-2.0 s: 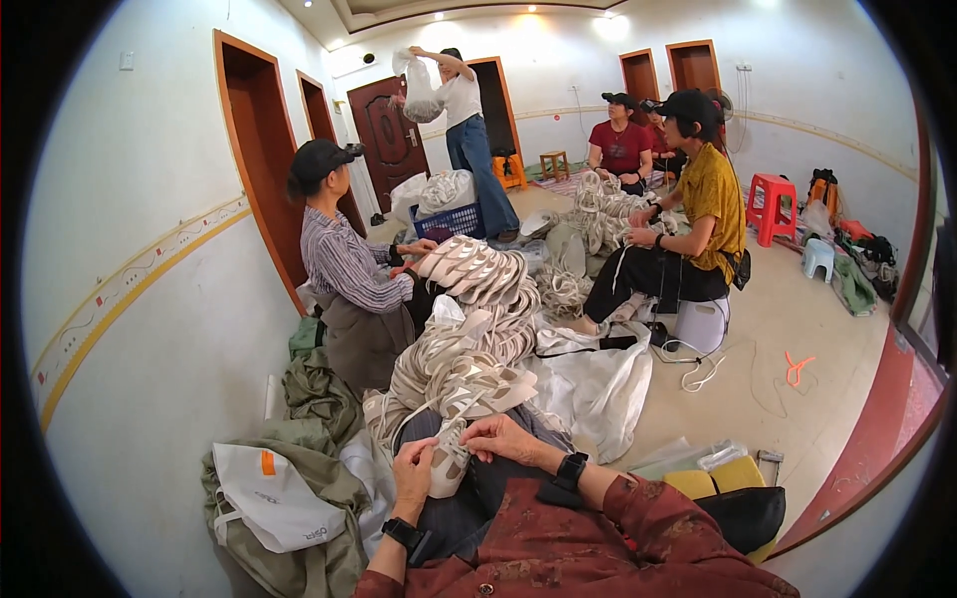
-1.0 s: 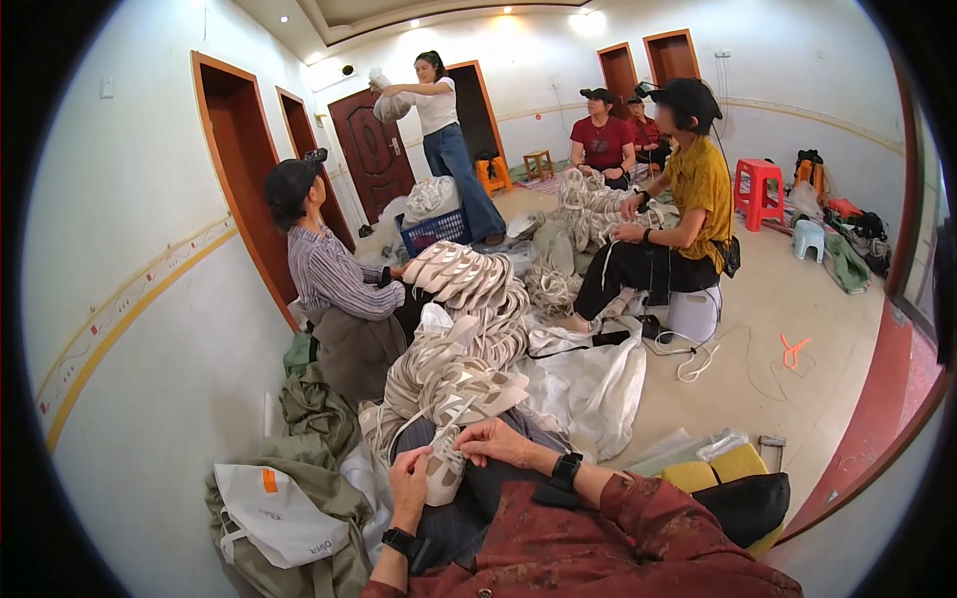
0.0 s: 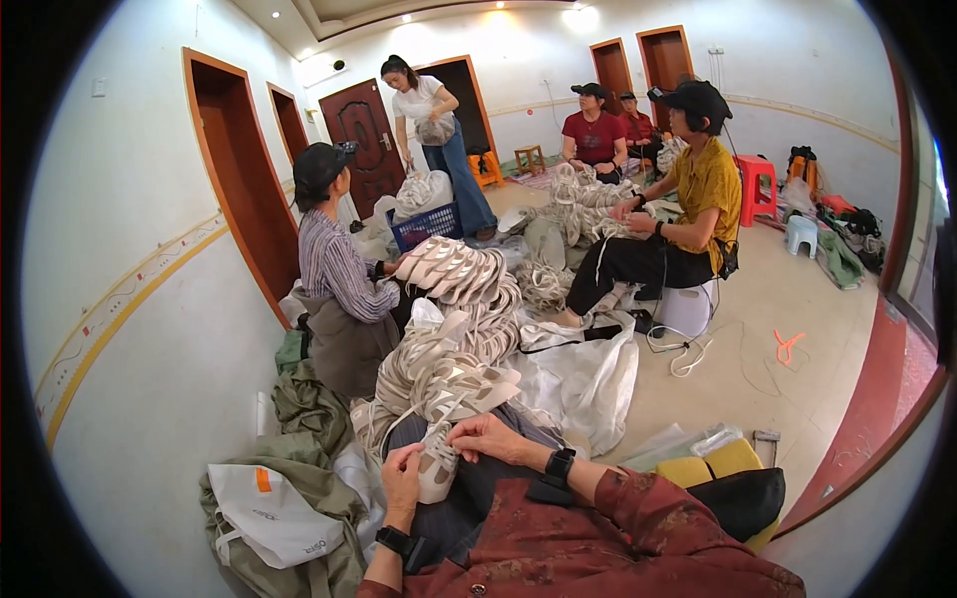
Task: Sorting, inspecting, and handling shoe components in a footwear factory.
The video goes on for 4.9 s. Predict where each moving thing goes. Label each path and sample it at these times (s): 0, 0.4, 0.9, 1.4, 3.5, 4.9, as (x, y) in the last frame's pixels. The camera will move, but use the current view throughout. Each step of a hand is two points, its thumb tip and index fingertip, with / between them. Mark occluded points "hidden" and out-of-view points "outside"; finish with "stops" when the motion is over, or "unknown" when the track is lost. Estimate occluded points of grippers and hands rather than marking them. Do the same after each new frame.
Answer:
left hand: (414, 454)/(419, 447) (413, 455)/(419, 448) (414, 454)/(418, 447) (416, 453)/(420, 446) (417, 588)/(443, 588) (294, 542)/(309, 551)
right hand: (455, 443)/(448, 445) (455, 442)/(448, 444) (454, 440)/(447, 441) (451, 449)/(446, 451) (454, 465)/(448, 465) (466, 459)/(461, 460)

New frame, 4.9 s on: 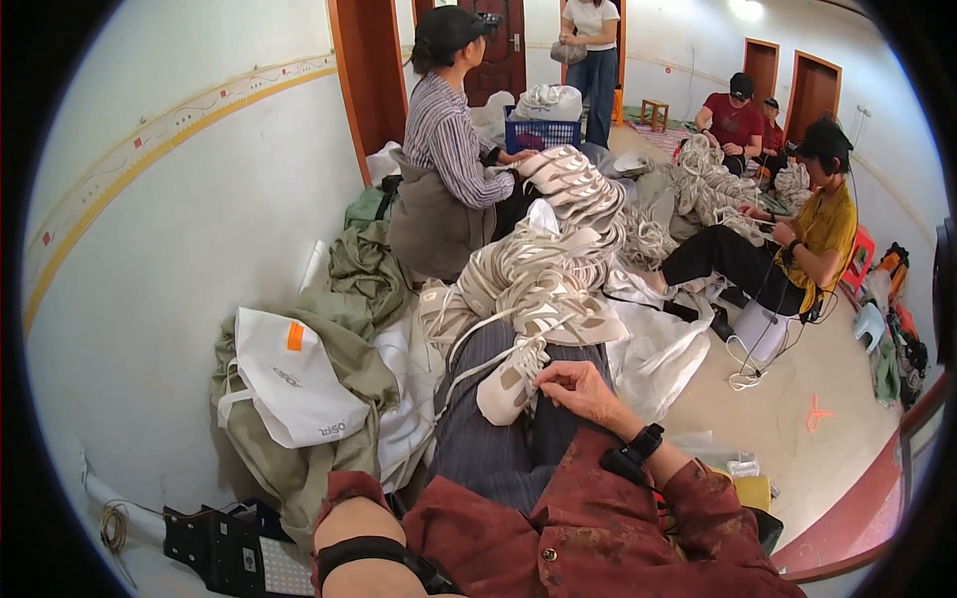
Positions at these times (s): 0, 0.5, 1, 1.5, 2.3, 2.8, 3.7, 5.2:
left hand: (453, 527)/(469, 537) (414, 511)/(423, 512) (417, 510)/(424, 505) (426, 510)/(435, 501) (532, 482)/(544, 469) (499, 507)/(514, 490) (489, 537)/(515, 516) (504, 458)/(514, 450)

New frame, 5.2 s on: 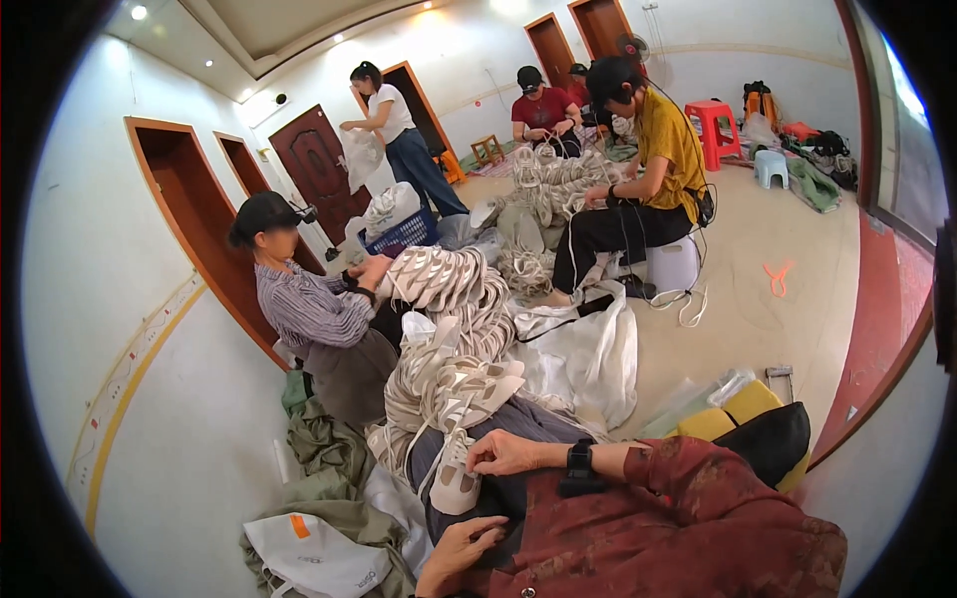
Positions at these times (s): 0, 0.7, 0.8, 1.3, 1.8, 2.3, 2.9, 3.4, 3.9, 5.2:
left hand: (496, 530)/(503, 519) (466, 513)/(481, 504) stops

